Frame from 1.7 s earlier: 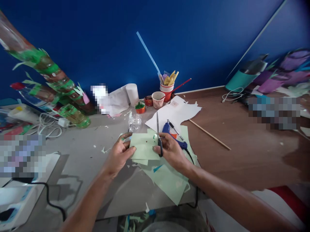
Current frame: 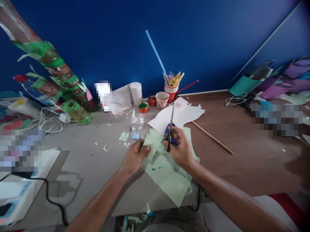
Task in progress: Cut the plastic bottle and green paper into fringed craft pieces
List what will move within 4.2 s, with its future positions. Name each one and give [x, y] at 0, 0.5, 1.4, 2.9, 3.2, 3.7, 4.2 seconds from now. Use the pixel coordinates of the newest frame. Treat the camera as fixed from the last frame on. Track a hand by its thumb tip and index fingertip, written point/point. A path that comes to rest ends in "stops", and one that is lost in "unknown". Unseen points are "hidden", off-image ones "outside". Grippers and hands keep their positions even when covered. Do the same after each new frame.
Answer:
left hand: [151, 147]/[150, 148] [152, 150]/[148, 155] [153, 152]/[149, 157] [142, 144]/[144, 147] [150, 148]/[149, 149] [152, 150]/[151, 150] [148, 147]/[147, 150]

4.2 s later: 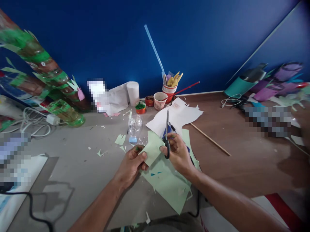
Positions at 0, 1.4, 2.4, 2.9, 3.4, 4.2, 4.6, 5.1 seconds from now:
black-handled scissors: [167, 136] [155, 157] [152, 160] [151, 159] [150, 157] [154, 154] [156, 154] [161, 143]
small light green paper piece: [152, 151] [135, 139] [138, 146] [137, 145] [137, 145] [132, 144] [137, 146] [151, 158]
left hand: [148, 152]/[146, 155] [138, 146]/[139, 150] [136, 153]/[137, 146] [136, 152]/[136, 147] [135, 152]/[135, 148] [137, 145]/[137, 147] [141, 149]/[137, 145] [152, 162]/[149, 145]
right hand: [161, 148]/[166, 137] [157, 166]/[152, 152] [155, 169]/[150, 158] [154, 168]/[149, 158] [152, 167]/[148, 158] [155, 163]/[152, 155] [156, 160]/[154, 150] [156, 155]/[158, 142]

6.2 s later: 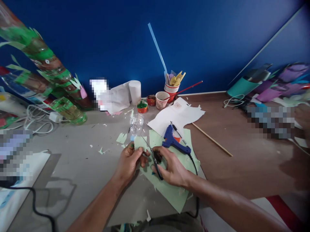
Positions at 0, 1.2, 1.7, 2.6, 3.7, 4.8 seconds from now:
small light green paper piece: [140, 144] [140, 144] [140, 143] [139, 142] [130, 137] [139, 142]
left hand: [143, 147]/[143, 151] [145, 148]/[145, 154] [144, 148]/[144, 152] [143, 147]/[141, 150] [129, 139]/[125, 144] [135, 142]/[133, 145]

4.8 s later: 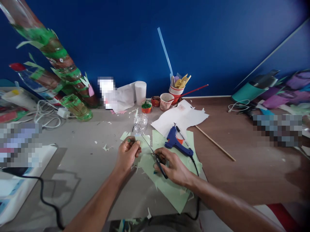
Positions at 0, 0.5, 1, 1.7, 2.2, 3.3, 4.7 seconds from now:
black-handled scissors: [155, 157] [155, 156] [153, 159] [150, 161] [152, 159] [155, 156] [156, 155]
small light green paper piece: [143, 140] [143, 140] [141, 141] [140, 143] [142, 141] [146, 144] [147, 145]
left hand: [139, 140]/[137, 143] [139, 140]/[136, 142] [135, 138]/[132, 137] [133, 137]/[131, 136] [135, 138]/[133, 137] [143, 143]/[145, 149] [144, 144]/[144, 149]
right hand: [157, 165]/[155, 157] [155, 165]/[154, 157] [155, 167]/[151, 158] [154, 169]/[149, 162] [154, 167]/[151, 159] [156, 165]/[153, 157] [153, 163]/[153, 156]

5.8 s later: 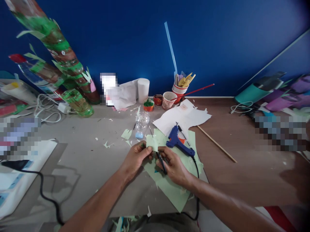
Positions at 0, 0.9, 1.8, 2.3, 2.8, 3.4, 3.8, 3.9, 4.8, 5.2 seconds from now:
black-handled scissors: [157, 153] [158, 152] [156, 153] [156, 153] [155, 154] stops
small light green paper piece: [152, 142] [149, 141] [143, 140] stops
left hand: [152, 147]/[152, 150] [146, 143]/[145, 147] [140, 139]/[139, 141] [140, 140]/[139, 140] [139, 138]/[136, 138] [139, 138]/[136, 137] [137, 136]/[135, 137] [136, 136]/[134, 137] [135, 136]/[134, 136] [138, 137]/[137, 136]
right hand: [156, 161]/[156, 154] [156, 158]/[155, 153] [155, 162]/[154, 155] [155, 163]/[154, 156] [155, 165]/[153, 157] stops

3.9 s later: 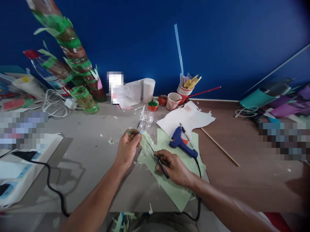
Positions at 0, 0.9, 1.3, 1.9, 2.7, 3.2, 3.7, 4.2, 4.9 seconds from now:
small light green paper piece: [146, 140] [146, 140] [147, 139] [148, 140] [148, 141] [150, 141] [153, 143] [155, 143] [155, 142]
left hand: [141, 134]/[139, 135] [140, 134]/[139, 134] [143, 135]/[141, 134] [145, 136]/[143, 135] [146, 137]/[144, 137] [149, 139]/[147, 137] [155, 144]/[153, 141] [156, 145]/[155, 150] [156, 145]/[153, 152]
right hand: [157, 166]/[155, 158] [157, 166]/[154, 158] [158, 165]/[155, 157] [158, 165]/[156, 156] [159, 163]/[157, 155] [159, 164]/[157, 155] [160, 162]/[158, 153] [160, 162]/[158, 154] [158, 161]/[157, 156]

